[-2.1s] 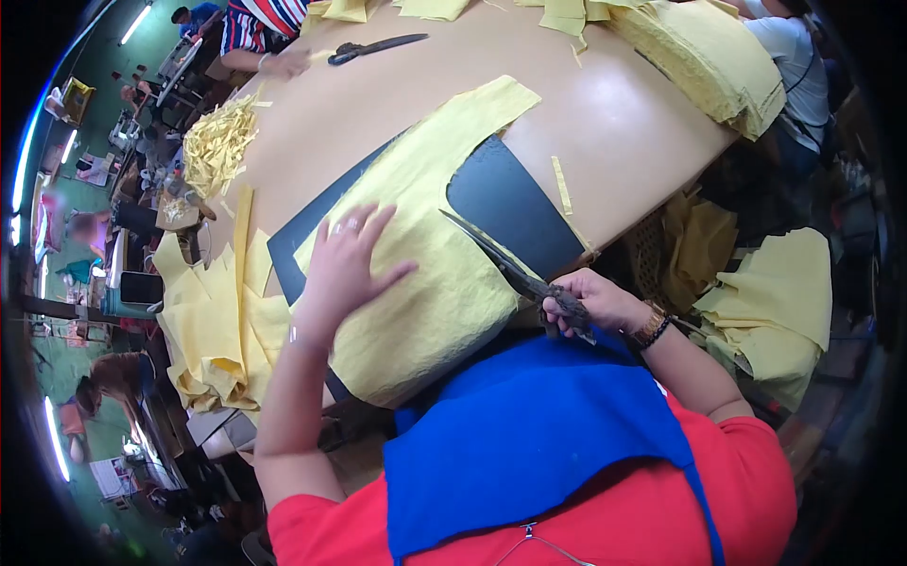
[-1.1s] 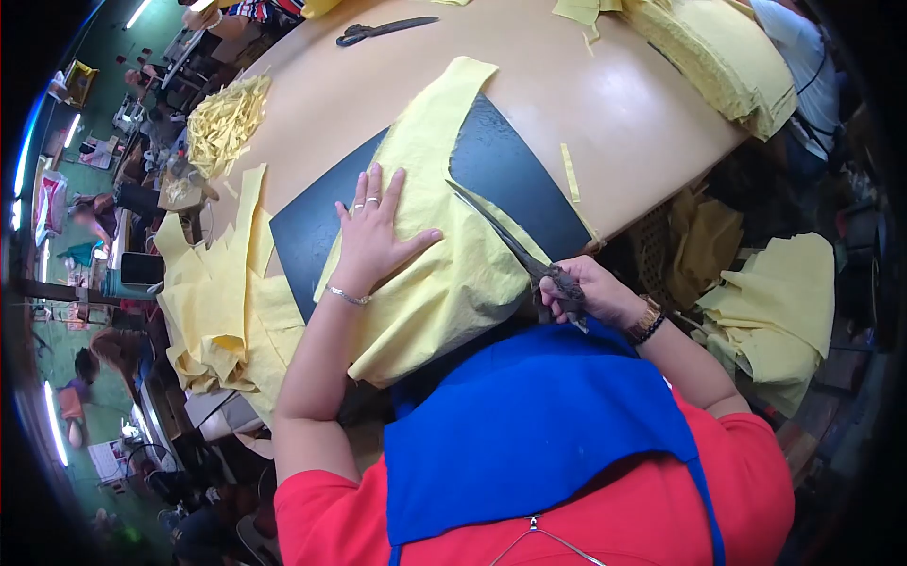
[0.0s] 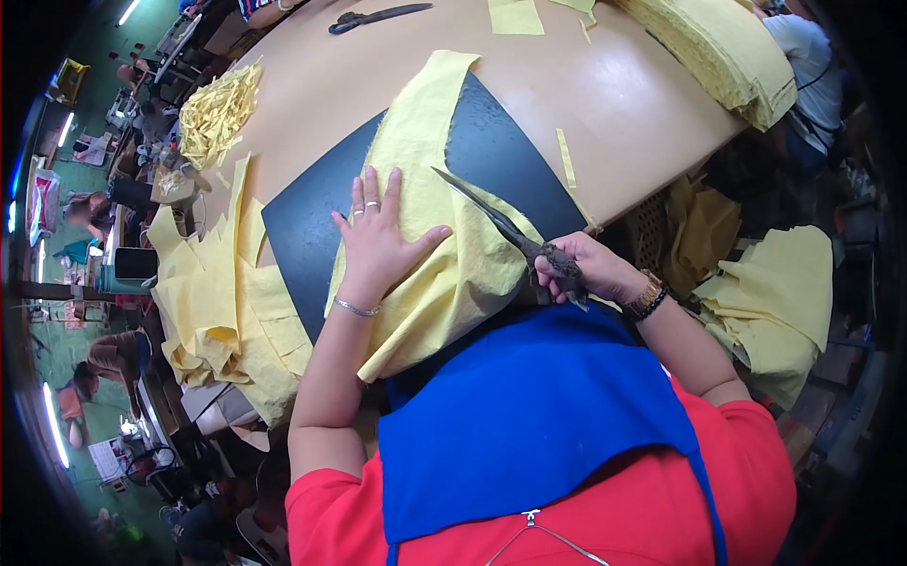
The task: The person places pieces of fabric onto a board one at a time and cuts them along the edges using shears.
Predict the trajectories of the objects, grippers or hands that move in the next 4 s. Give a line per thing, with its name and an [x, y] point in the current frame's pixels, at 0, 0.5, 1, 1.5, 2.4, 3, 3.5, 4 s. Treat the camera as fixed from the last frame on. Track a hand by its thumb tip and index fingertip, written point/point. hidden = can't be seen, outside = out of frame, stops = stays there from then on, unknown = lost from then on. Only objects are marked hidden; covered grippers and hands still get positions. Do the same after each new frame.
yellow fabric piece: hidden [418, 233] [426, 237] [428, 238] [439, 239] [455, 245] [472, 258] [478, 265]

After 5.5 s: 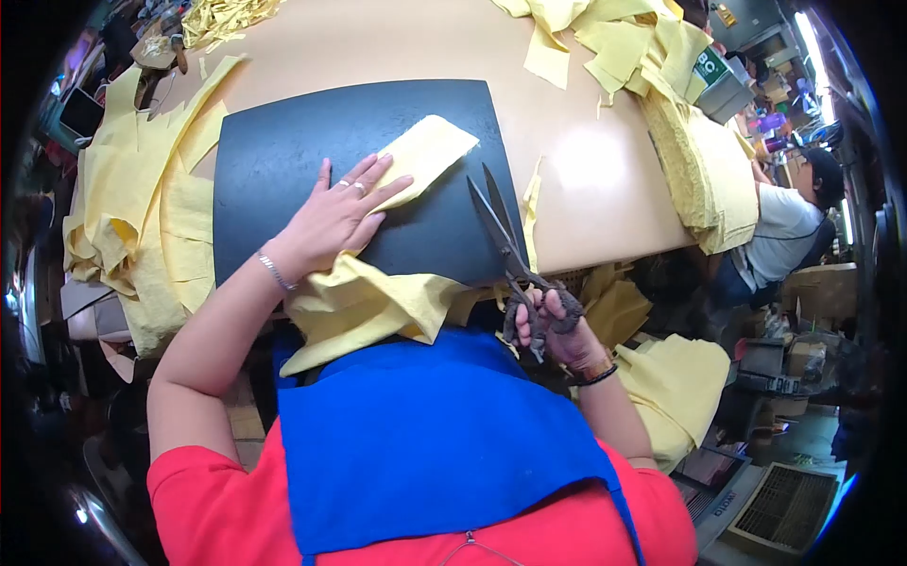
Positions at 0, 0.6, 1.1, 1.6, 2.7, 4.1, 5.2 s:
large dark metal shears: [517, 266] [517, 278] [523, 284] [524, 280] [519, 270] [615, 190] [615, 194]
yellow fabric piece: [368, 276] [364, 281] [361, 286] hidden [380, 286] [410, 199] [282, 136]
right hand: [552, 288]/[522, 315] [528, 304]/[530, 317] [533, 312]/[538, 323] [533, 305]/[539, 318] [525, 291]/[527, 305] [604, 208]/[595, 208] [606, 207]/[598, 206]

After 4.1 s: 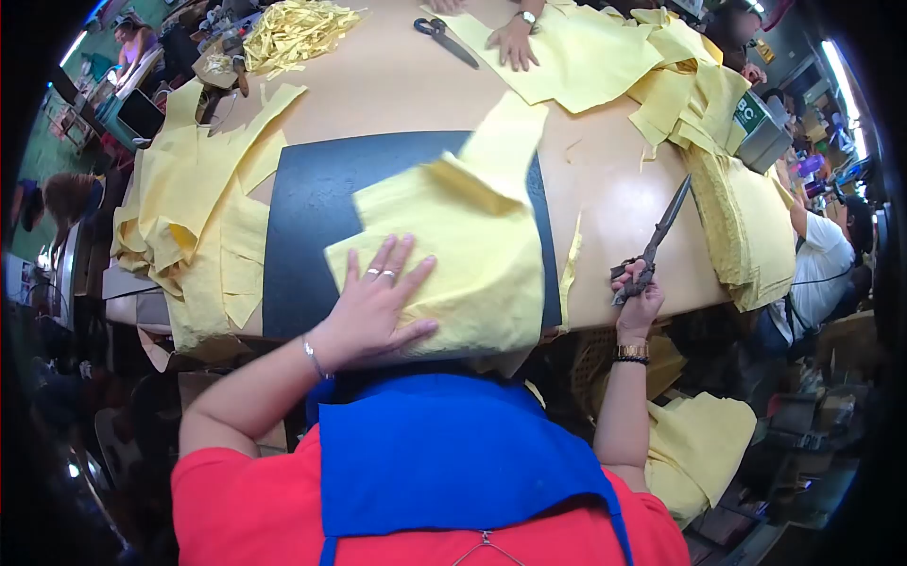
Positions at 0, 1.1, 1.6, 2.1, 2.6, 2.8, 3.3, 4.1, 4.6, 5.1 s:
large dark metal shears: [651, 248] [650, 252] [654, 249] [651, 251] [634, 274] [576, 333] [532, 332] [535, 339] [537, 351] [537, 351]
yellow fabric piece: [453, 248] [336, 198] [377, 135] [369, 130] [369, 143] [367, 147] [367, 170] stops
left hand: [430, 320]/[426, 258] outside [313, 211]/[310, 172] [466, 248]/[480, 202] [471, 269]/[485, 235] [475, 256]/[490, 235] [472, 280]/[468, 213] [472, 288]/[472, 217] [472, 285]/[472, 216] [471, 286]/[464, 206]
right hand: [639, 266]/[631, 266] [642, 265]/[635, 263] [640, 266]/[633, 260] [642, 264]/[634, 259] [634, 290]/[617, 297] [591, 350]/[571, 367] [558, 353]/[531, 373] [534, 367]/[531, 375] [535, 377]/[534, 388] [538, 375]/[533, 388]

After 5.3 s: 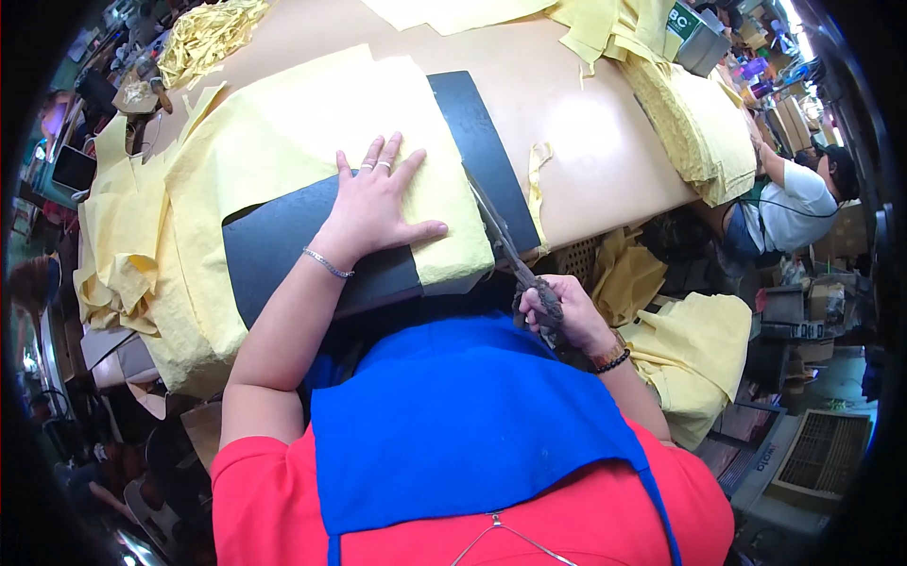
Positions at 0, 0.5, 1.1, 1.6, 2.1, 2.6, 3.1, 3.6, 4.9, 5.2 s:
right hand: [525, 293]/[522, 306] [532, 295]/[527, 307] [540, 303]/[533, 322] [534, 303]/[532, 317] [530, 305]/[529, 315] [529, 297]/[529, 307] [528, 297]/[528, 306] [538, 288]/[534, 305] [530, 289]/[531, 304] [524, 281]/[524, 296]

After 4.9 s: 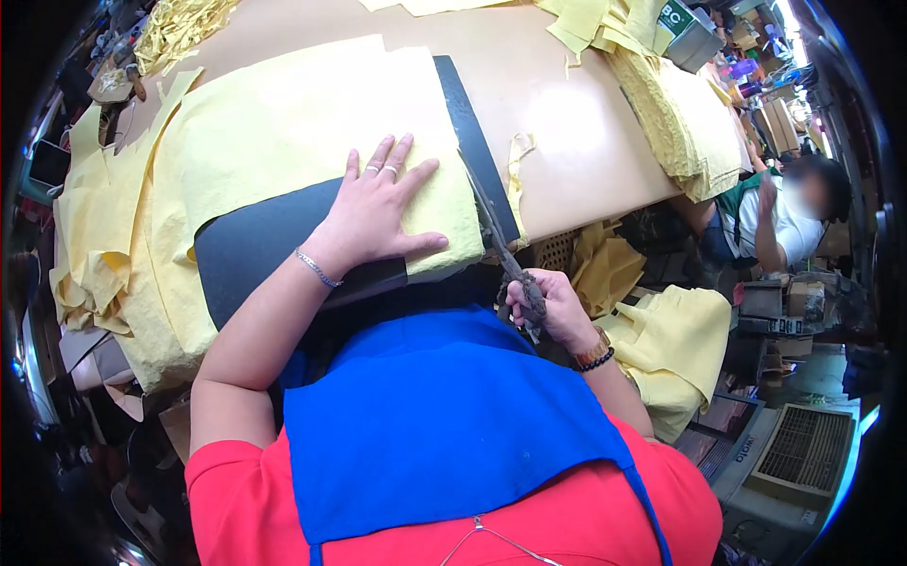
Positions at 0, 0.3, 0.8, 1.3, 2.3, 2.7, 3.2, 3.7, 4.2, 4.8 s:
large dark metal shears: [506, 258] [502, 250] [494, 235] [497, 236] stops
yellow fabric piece: hidden hidden hidden hidden hidden [340, 145] [342, 147] [346, 157] [343, 162] [345, 168]
right hand: [510, 285]/[510, 299] [503, 276]/[502, 291] [501, 264]/[498, 279] [503, 262]/[500, 278] [503, 253]/[496, 274] stops

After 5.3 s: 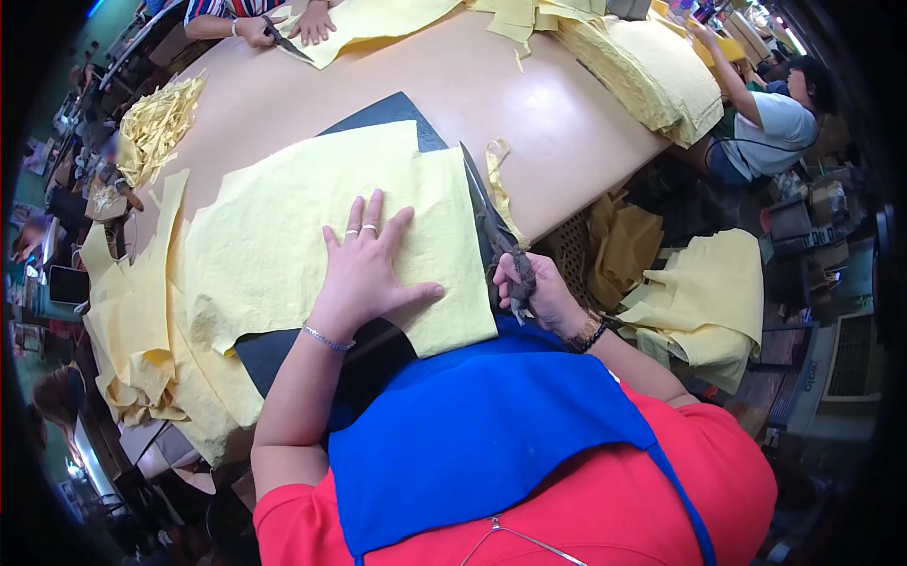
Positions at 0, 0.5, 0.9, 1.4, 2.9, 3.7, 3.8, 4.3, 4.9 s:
large dark metal shears: [497, 236] [500, 240] [522, 234] [597, 118] hidden [600, 119] [600, 119] [598, 118] [601, 176]
yellow fabric piece: [318, 237] [306, 242] [133, 279] [137, 341] stops
yellow fabric piece: hidden hidden hidden [656, 68] [629, 103] [341, 170] [319, 158] [335, 251] [278, 263]
right hand: [502, 258]/[501, 280] [510, 260]/[500, 268] [533, 249]/[532, 263] [602, 138]/[611, 134] [578, 114]/[559, 113] [473, 242]/[475, 220] [540, 159]/[544, 149] [612, 144]/[616, 134] [606, 187]/[601, 199]

